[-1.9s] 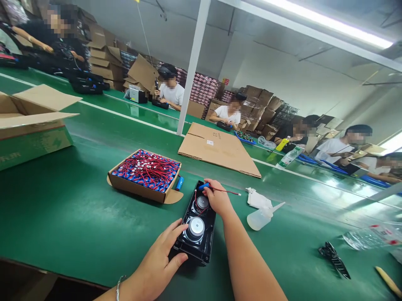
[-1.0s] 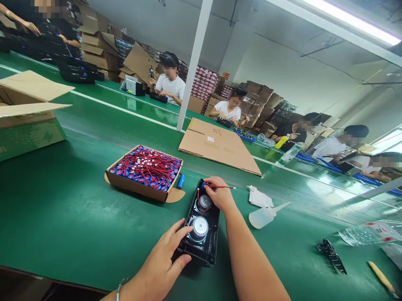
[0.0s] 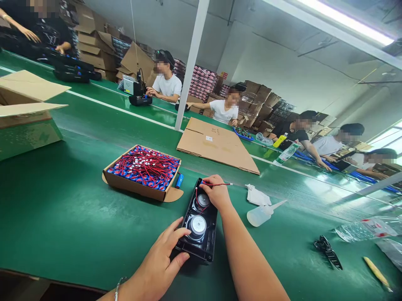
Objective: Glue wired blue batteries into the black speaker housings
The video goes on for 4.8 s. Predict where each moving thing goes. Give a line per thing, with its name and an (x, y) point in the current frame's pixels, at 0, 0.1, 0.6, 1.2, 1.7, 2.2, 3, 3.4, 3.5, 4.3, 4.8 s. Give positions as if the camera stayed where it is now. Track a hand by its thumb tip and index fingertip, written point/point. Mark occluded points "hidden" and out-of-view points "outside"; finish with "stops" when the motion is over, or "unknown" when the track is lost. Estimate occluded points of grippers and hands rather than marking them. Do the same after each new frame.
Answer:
translucent glue squeeze bottle: (260, 216) (260, 216) (260, 216) (255, 188) (252, 186) (218, 173) (202, 167) (199, 168) (198, 168) (196, 170) (203, 173)
left hand: (181, 250)/(188, 232) (181, 250)/(188, 231) (182, 249)/(188, 227) (181, 249)/(186, 224) (180, 249)/(185, 222) (180, 250)/(185, 221) (180, 249)/(185, 221) (181, 249)/(185, 222) (181, 249)/(185, 222) (181, 249)/(188, 229) (179, 246)/(185, 236)
right hand: (201, 185)/(202, 181) (200, 185)/(201, 181) (261, 215)/(287, 211) (252, 202)/(259, 187) (253, 192)/(266, 174) (214, 177)/(224, 162) (196, 172)/(203, 156) (194, 172)/(201, 156) (194, 172)/(200, 156) (193, 174)/(198, 157) (198, 178)/(205, 161)

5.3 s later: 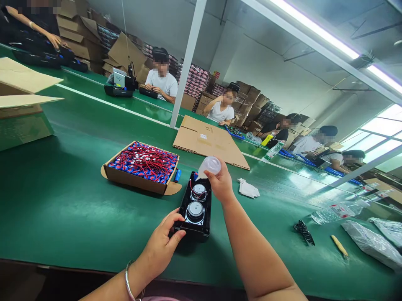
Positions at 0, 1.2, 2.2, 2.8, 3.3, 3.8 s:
black speaker housing: (197, 206) (197, 206) (199, 207) (203, 193) (211, 148) (219, 127)
wired blue battery: (195, 177) (195, 177) (195, 177) (200, 167) hidden hidden
translucent glue squeeze bottle: (210, 167) (219, 169) (256, 203) stops
left hand: (181, 229)/(183, 221) (181, 229)/(183, 222) (181, 233)/(185, 226) (161, 235)/(161, 208) unknown
right hand: (205, 172)/(213, 158) (217, 169)/(224, 161) (251, 206)/(263, 200) (203, 224)/(204, 215) (213, 157)/(215, 153) (175, 181)/(176, 168)

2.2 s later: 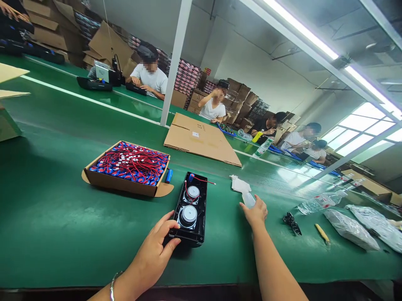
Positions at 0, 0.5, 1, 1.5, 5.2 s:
black speaker housing: (190, 209) (195, 194) (203, 146) (212, 122) (212, 122)
wired blue battery: (191, 178) (191, 167) hidden hidden hidden
left hand: (173, 236)/(178, 229) (152, 240)/(151, 212) unknown
right hand: (243, 202)/(254, 196) (196, 225)/(196, 216) (205, 156)/(207, 152) (166, 182)/(167, 169) (222, 181)/(216, 177)

